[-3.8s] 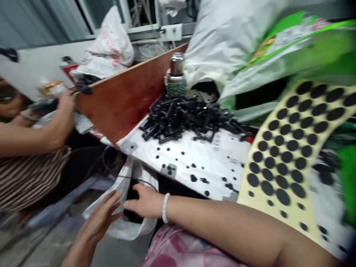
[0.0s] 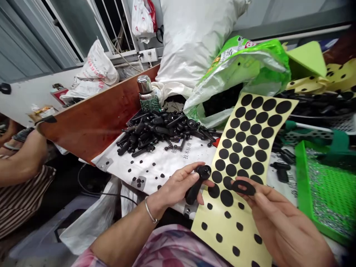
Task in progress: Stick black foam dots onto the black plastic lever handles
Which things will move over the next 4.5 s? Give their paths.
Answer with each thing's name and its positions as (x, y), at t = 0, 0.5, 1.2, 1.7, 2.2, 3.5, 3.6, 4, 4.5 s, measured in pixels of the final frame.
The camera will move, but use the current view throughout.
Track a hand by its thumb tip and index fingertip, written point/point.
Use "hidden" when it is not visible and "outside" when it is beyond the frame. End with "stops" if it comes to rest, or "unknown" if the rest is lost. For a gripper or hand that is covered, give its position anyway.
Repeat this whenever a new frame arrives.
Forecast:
black plastic lever handle: (197, 185) (199, 195) (197, 198) (198, 199) (201, 198) (202, 199) (203, 199) (205, 197) (202, 196)
black foam dot: (243, 188) (219, 190) (215, 191) (214, 191) (216, 193) (214, 191) (214, 191) (212, 190) (206, 189)
left hand: (201, 174)/(205, 164) (201, 176)/(215, 175) (201, 177)/(218, 180) (204, 179)/(218, 180) (209, 183)/(217, 182) (207, 184)/(214, 182) (209, 185)/(215, 182) (210, 186)/(214, 182) (210, 186)/(212, 185)
right hand: (257, 189)/(244, 181) (226, 185)/(215, 178) (221, 185)/(215, 184) (219, 187)/(221, 198) (219, 185)/(216, 190) (219, 183)/(220, 195) (219, 184)/(220, 194) (222, 184)/(229, 178) (231, 186)/(227, 194)

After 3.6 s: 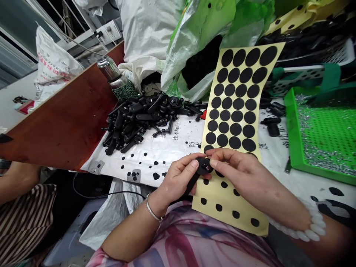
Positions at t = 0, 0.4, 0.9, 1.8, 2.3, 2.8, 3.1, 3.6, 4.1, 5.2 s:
black plastic lever handle: (194, 177) (195, 174) (191, 174) (221, 154) (220, 154) (174, 143) (165, 149) (158, 154) stops
black plastic lever handle: hidden hidden hidden hidden hidden hidden (193, 104) (184, 128) (184, 141) (185, 150)
black foam dot: (205, 165) (202, 165) (196, 166) (224, 144) (224, 144) (181, 140) (173, 148) hidden hidden hidden
black foam dot: hidden hidden hidden (250, 160) (253, 169) (215, 109) (196, 94) (184, 116) (218, 122) (192, 142)
left hand: (198, 161)/(206, 156) (198, 162)/(204, 156) (198, 162)/(202, 160) (234, 144)/(228, 143) (233, 144)/(227, 145) (187, 144)/(183, 133) (174, 153)/(170, 138) (189, 122)/(184, 117) (194, 146)/(190, 128) (195, 156)/(197, 137)
right hand: (207, 157)/(210, 167) (210, 157)/(217, 148) (219, 157)/(217, 165) (254, 158)/(251, 158) (261, 174)/(261, 182) (214, 116)/(215, 113) (194, 109)/(195, 100) (189, 146)/(182, 127) (228, 122)/(230, 131) (194, 139)/(199, 141)

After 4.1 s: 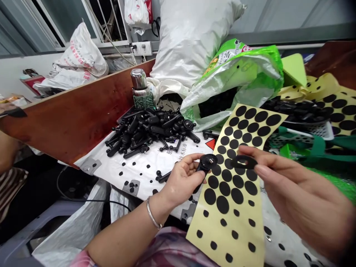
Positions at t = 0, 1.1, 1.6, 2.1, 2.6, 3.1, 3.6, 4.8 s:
black plastic lever handle: (202, 168) (198, 175) (200, 172) (202, 172) (208, 177) (175, 172) stops
black foam dot: (244, 162) (212, 171) (211, 170) (210, 170) (212, 176) (175, 168) hidden (178, 169)
left hand: (210, 174)/(206, 156) (207, 184)/(210, 165) (209, 176)/(209, 164) (209, 176)/(209, 165) (212, 172)/(209, 170) (175, 159)/(179, 166) (186, 174)/(175, 164) (216, 198)/(223, 187)
right hand: (252, 164)/(250, 172) (215, 169)/(213, 170) (214, 167)/(212, 168) (217, 167)/(218, 169) (214, 166)/(215, 175) (232, 184)/(226, 186) (227, 202)/(223, 198) unknown

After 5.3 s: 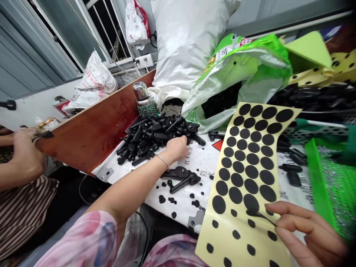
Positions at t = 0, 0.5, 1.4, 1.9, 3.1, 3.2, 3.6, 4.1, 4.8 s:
black plastic lever handle: (187, 139) (196, 162) (208, 179) (209, 180) (206, 179) (206, 179) (206, 177) (211, 179) (204, 189)
black foam dot: hidden hidden (225, 179) (225, 180) (220, 177) (220, 177) (220, 176) (223, 177) (212, 184)
left hand: (186, 149)/(188, 143) (198, 167)/(202, 154) (217, 192)/(218, 168) (218, 187)/(220, 169) (219, 185)/(219, 170) (218, 184)/(219, 170) (214, 179)/(216, 170) (215, 181)/(219, 171) (208, 174)/(208, 172)

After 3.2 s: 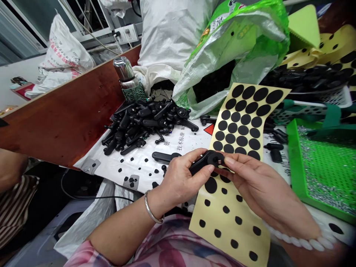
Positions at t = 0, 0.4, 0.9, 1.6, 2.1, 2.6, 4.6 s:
black plastic lever handle: (201, 162) (200, 161) (204, 161) (197, 171) (171, 149) hidden (173, 153)
black plastic lever handle: (188, 125) (188, 125) (188, 125) (188, 125) (188, 125) (188, 125) (194, 114)
black foam dot: (216, 159) (214, 158) (216, 159) (205, 166) (178, 150) hidden hidden
left hand: (212, 166)/(212, 152) (207, 162)/(209, 153) (209, 164)/(212, 154) (203, 157)/(201, 156) (176, 146)/(174, 146) (204, 174)/(195, 148) (193, 105)/(194, 110)
right hand: (223, 154)/(219, 157) (220, 155)/(215, 152) (224, 155)/(226, 158) (218, 174)/(212, 165) (233, 173)/(226, 171) (230, 173)/(226, 169) unknown

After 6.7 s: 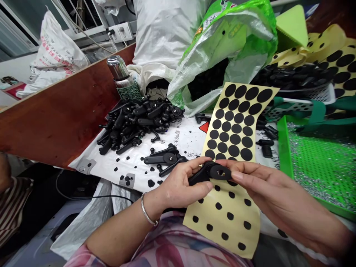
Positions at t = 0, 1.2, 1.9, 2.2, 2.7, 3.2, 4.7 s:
black plastic lever handle: (202, 174) (205, 175) (204, 172) (206, 175) (209, 173) (161, 145) hidden
black foam dot: (205, 182) (205, 182) (205, 182) (205, 182) (205, 182) (205, 182) (207, 191)
left hand: (215, 188)/(214, 160) (216, 183)/(221, 165) (210, 170)/(213, 161) (212, 172)/(216, 165) (213, 167)/(214, 167) (170, 147)/(169, 137) (195, 181)/(209, 171)
right hand: (230, 168)/(219, 167) (226, 169)/(218, 168) (223, 167)/(224, 175) (219, 165)/(224, 163) (213, 178)/(214, 169) (239, 167)/(231, 166) (220, 196)/(210, 201)

